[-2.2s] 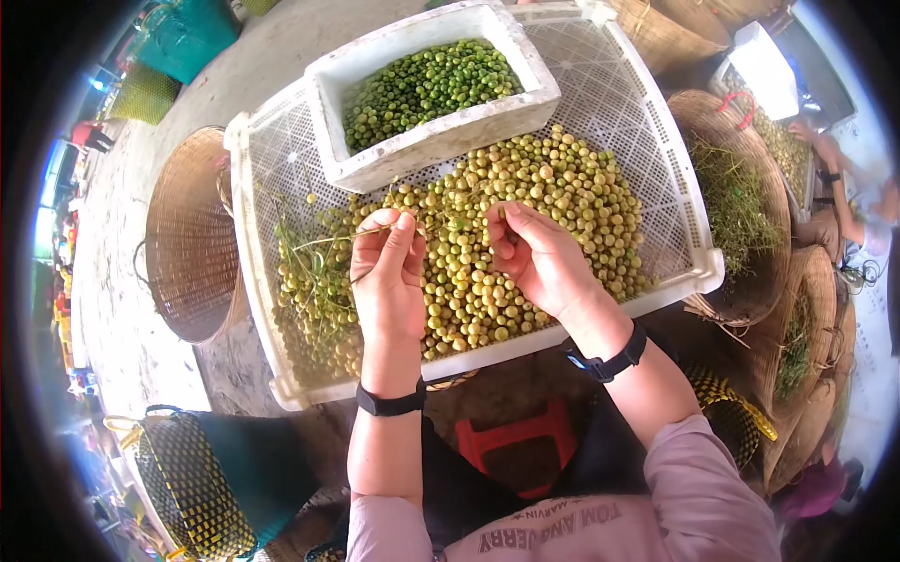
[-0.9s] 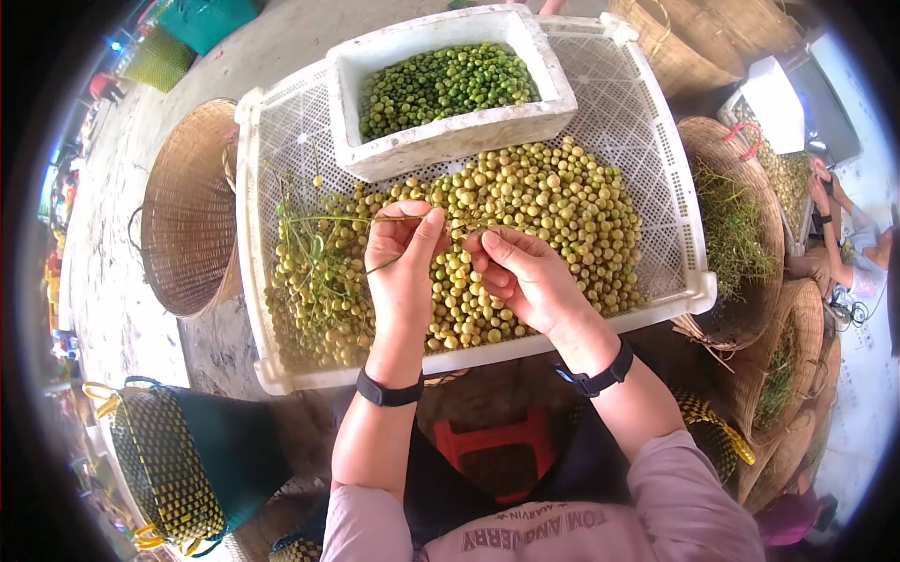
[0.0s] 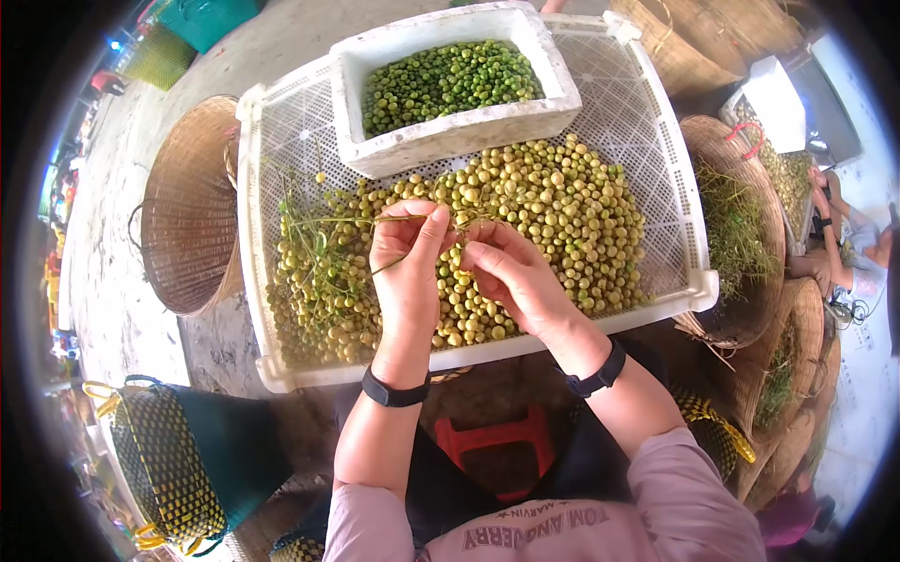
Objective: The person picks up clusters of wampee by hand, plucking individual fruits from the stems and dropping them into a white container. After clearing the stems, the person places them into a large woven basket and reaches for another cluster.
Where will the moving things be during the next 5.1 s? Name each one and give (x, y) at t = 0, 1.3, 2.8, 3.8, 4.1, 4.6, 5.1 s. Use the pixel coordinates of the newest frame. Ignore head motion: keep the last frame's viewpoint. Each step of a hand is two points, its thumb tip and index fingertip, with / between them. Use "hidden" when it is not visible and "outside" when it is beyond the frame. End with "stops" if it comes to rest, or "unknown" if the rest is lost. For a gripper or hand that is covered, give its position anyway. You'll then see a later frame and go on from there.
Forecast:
thin wampee stem: (419, 218) (423, 220) (337, 228) (738, 219) hidden hidden hidden
leafy wampee cluster: (323, 261) (323, 261) (323, 261) (323, 261) (319, 268) (290, 262) (281, 280)
left hand: (437, 212)/(425, 207) (442, 217)/(429, 208) (354, 221)/(344, 216) (382, 271)/(377, 247) (321, 251)/(293, 255) (236, 248)/(255, 239) (211, 261)/(218, 250)
right hand: (479, 240)/(470, 249) (510, 219)/(505, 228) (570, 118)/(557, 115) (747, 210)/(767, 201) (684, 228)/(694, 193) (406, 305)/(412, 294) (394, 283)/(397, 274)

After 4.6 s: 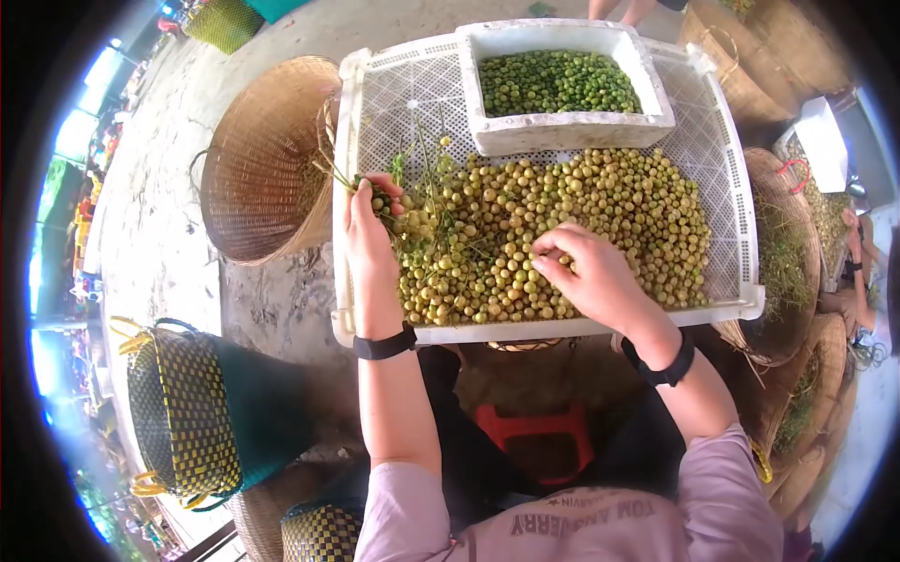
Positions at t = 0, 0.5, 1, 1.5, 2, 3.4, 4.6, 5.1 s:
leafy wampee cluster: (405, 214) (401, 225) (497, 220) (509, 219) (514, 225) (511, 246) (491, 231) (489, 235)
left hand: (363, 184)/(386, 179) (342, 188)/(354, 177) (466, 167)/(478, 170) (481, 168)/(489, 169) (489, 167)/(497, 170) (490, 178)/(500, 179) (461, 183)/(464, 181) (465, 176)/(465, 173)
right hand: (541, 261)/(545, 253) (520, 245)/(520, 238) (551, 225)/(547, 228) (579, 220)/(571, 227) (574, 226)/(569, 236) (599, 211)/(583, 219) (562, 237)/(560, 243) (580, 226)/(569, 240)

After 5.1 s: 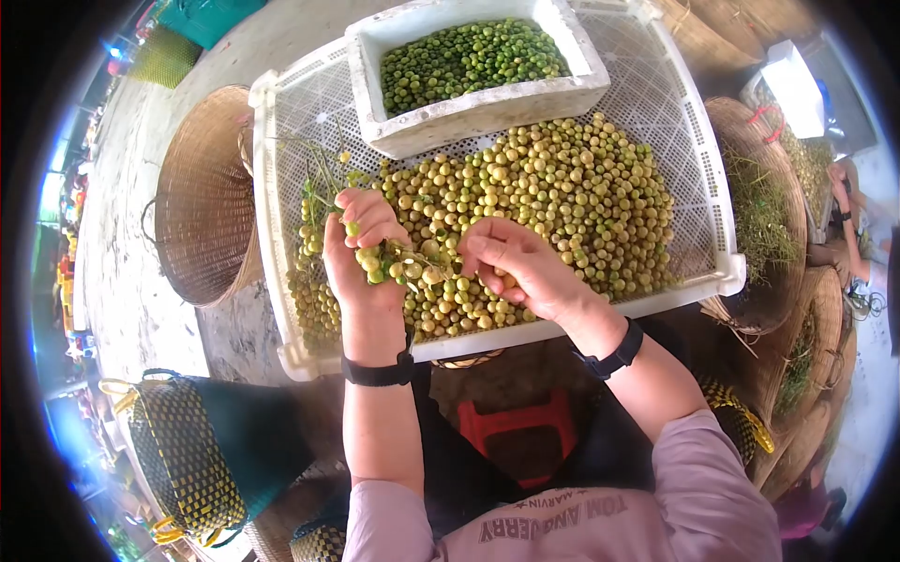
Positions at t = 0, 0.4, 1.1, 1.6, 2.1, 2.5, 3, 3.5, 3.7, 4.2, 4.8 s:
leafy wampee cluster: (391, 259) (403, 259) (383, 255) (409, 262) (401, 245) (397, 241) (399, 238) (414, 233) (401, 230) (425, 216) (436, 219)
left hand: (344, 205)/(339, 203) (351, 201)/(350, 202) (335, 204)/(330, 205) (361, 192)/(361, 201) (354, 204)/(352, 207) (350, 208)/(353, 209) (358, 207)/(357, 206) (371, 203)/(393, 201) (354, 202)/(378, 196) (392, 188)/(424, 161) (403, 180)/(432, 160)
right hand: (480, 237)/(473, 254) (473, 252)/(466, 264) (522, 211)/(504, 225) (485, 245)/(484, 257) (464, 270)/(463, 262) (467, 257)/(468, 269) (485, 247)/(481, 254) (455, 254)/(473, 235) (475, 245)/(479, 236) (464, 261)/(480, 248) (478, 244)/(491, 239)

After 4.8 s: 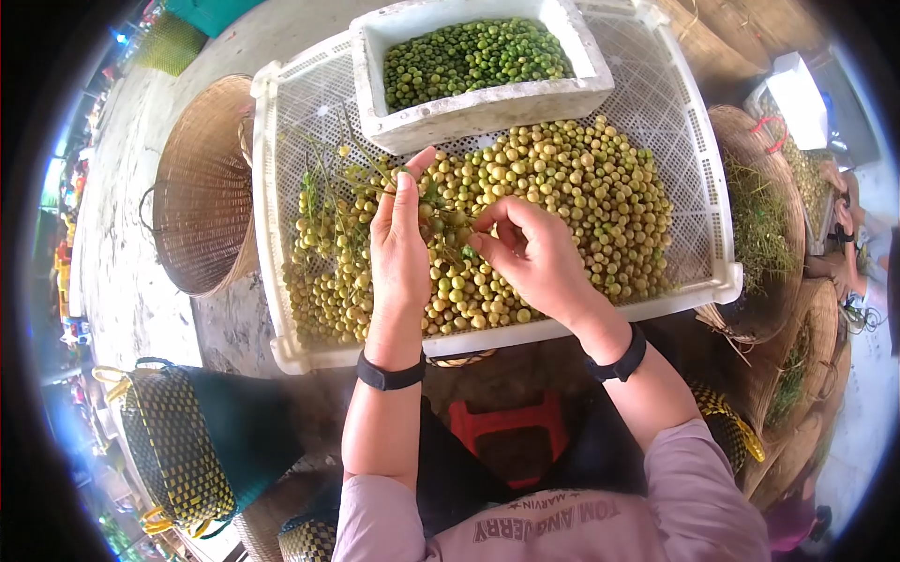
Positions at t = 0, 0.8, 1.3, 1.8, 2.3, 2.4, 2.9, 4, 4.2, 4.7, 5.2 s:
leafy wampee cluster: (433, 216) (441, 204) (415, 194) (426, 197) (430, 196) (430, 197) (389, 204) (417, 207) (436, 206) (458, 208) (443, 213)
left hand: (401, 176)/(432, 157) (417, 178)/(441, 170) (381, 177)/(406, 165) (386, 181)/(413, 170) (391, 181)/(416, 167) (391, 180)/(417, 167) (342, 194)/(367, 168) (384, 180)/(401, 169) (408, 181)/(426, 169) (439, 185)/(456, 176) (421, 185)/(443, 182)
right hand: (475, 244)/(488, 238) (490, 216)/(496, 212) (512, 216)/(503, 227) (486, 229)/(483, 234) (466, 239)/(462, 247) (472, 238)/(467, 246) (533, 185)/(519, 193) (492, 227)/(490, 223) (487, 228)/(492, 219) (494, 218)/(489, 215) (522, 195)/(499, 206)

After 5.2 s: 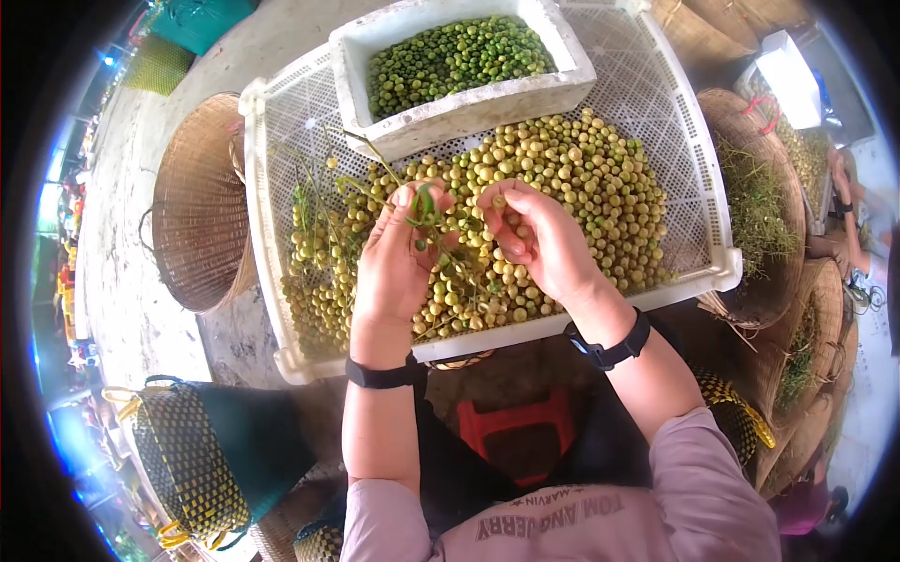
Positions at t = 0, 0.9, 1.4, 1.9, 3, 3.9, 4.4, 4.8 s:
leafy wampee cluster: (427, 219) (453, 225) (392, 228) (374, 219) (385, 218) (399, 218) stops
left hand: (403, 194)/(425, 189) (432, 195)/(458, 195) (357, 189)/(378, 186) (347, 191)/(370, 183) (357, 206)/(379, 183) (371, 195)/(386, 191) stops
right hand: (504, 196)/(482, 209) (493, 208)/(469, 215) (453, 247)/(461, 254) (458, 242)/(457, 245) (447, 257)/(459, 241) (462, 234)/(459, 230) (452, 243)/(449, 251) (440, 255)/(451, 247)

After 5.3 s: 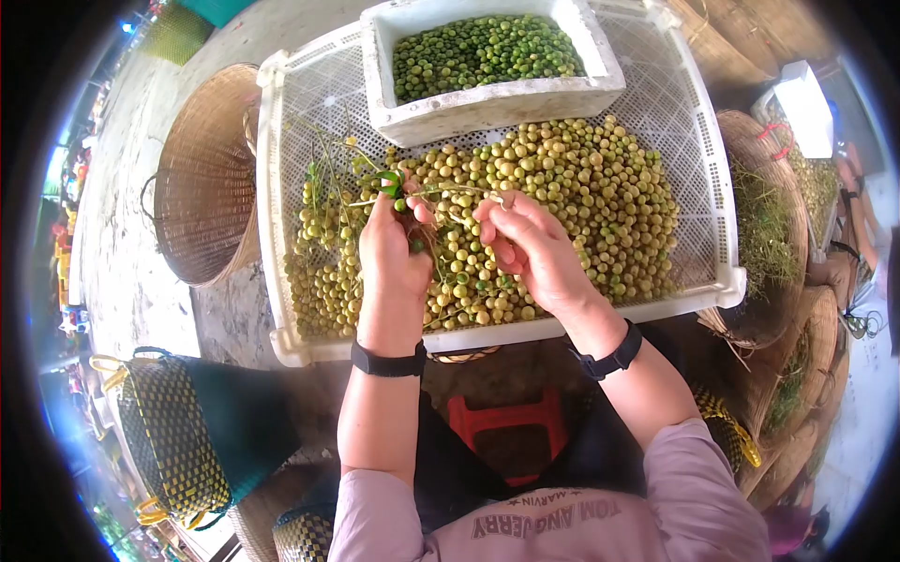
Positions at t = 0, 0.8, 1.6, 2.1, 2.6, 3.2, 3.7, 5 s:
leafy wampee cluster: (408, 201) (395, 210) (433, 188) (401, 183) (436, 184) (430, 182) (419, 176) (440, 187)
left hand: (384, 184)/(401, 180) (383, 171)/(395, 170) (417, 175)/(436, 157) (369, 167)/(388, 175) (396, 169)/(409, 177) (393, 165)/(410, 182) (383, 173)/(398, 162) (401, 176)/(416, 166)
right hand: (494, 215)/(484, 220) (504, 206)/(490, 210) (517, 193)/(501, 223) (552, 174)/(533, 184) (529, 180)/(535, 186) (483, 214)/(461, 243) (521, 199)/(519, 193) (470, 223)/(461, 237)

